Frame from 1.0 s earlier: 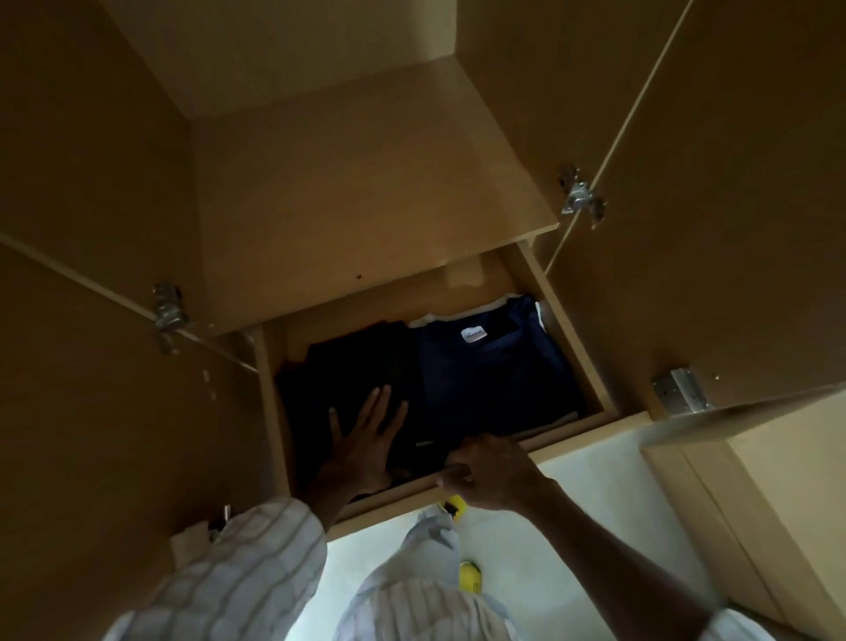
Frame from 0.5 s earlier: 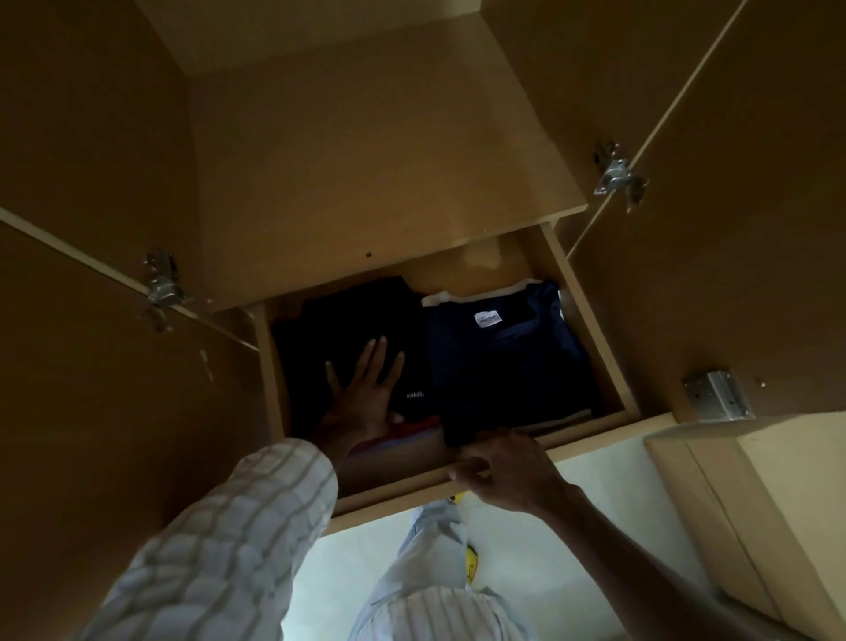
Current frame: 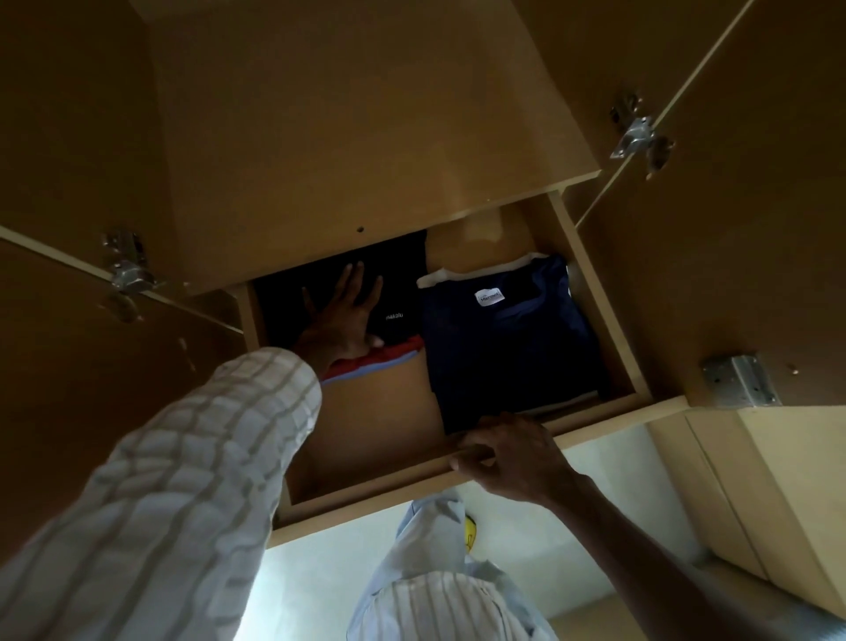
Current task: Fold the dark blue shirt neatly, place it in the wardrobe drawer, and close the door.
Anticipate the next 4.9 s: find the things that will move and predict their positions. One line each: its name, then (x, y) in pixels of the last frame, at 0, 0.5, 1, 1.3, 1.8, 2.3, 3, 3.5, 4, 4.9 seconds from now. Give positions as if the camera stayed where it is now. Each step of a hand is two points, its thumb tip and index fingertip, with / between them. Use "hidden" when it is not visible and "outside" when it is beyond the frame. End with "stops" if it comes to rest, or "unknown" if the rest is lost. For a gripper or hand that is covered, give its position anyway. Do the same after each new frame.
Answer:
folded dark blue shirt stack: (510, 344) (515, 335) (503, 296) (499, 265) (500, 257) (478, 254) (478, 254) hidden hidden hidden
wooden wardrobe drawer: (478, 468) (478, 468) (478, 468) (478, 468) (478, 468) (478, 464) (444, 381) (414, 293) (405, 244) (348, 268)
left hand: (383, 344)/(378, 276) (496, 420)/(531, 375) (501, 367)/(528, 330) (494, 317)/(511, 276) (489, 348)/(502, 299) (447, 489)/(433, 462) (424, 389)/(420, 378) (390, 307)/(384, 251) (360, 272)/(364, 208) (397, 258)/(390, 203)
right hand: (452, 459)/(461, 448) (550, 424)/(553, 431) (553, 426)/(553, 430) (549, 430)/(552, 431) (534, 460)/(540, 427) (533, 453)/(538, 422) (504, 230)/(500, 180) (502, 213)/(493, 196) (514, 229)/(493, 190) (550, 274)/(564, 215)

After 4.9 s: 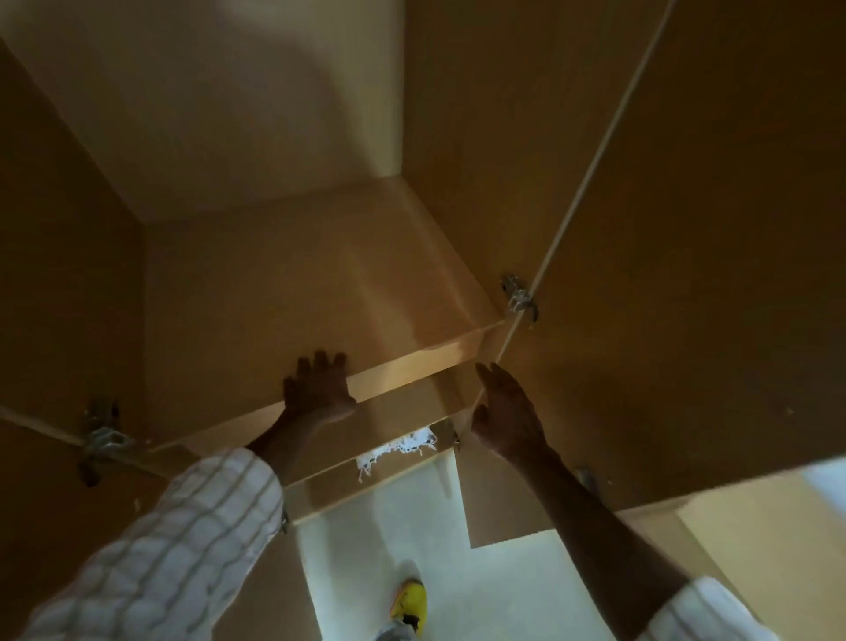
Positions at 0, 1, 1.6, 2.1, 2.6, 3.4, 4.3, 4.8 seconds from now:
right wardrobe door with lock: (687, 304) (679, 223) (508, 178) (479, 158) (480, 170) (474, 225) stops
left wardrobe door: (53, 509) (53, 509) (53, 509) (53, 509) (53, 509) outside (46, 307) (102, 221)
left hand: (350, 400)/(343, 355) (806, 502)/(742, 358) (461, 376)/(465, 367) (359, 266)/(367, 274) (354, 257)/(366, 264) outside outside (308, 392)/(315, 421)
right hand: (476, 405)/(479, 358) (771, 484)/(745, 424) (474, 395)/(468, 385) (385, 315)/(388, 321) (377, 304)/(380, 313) outside outside/(298, 591) (356, 428)/(384, 371)

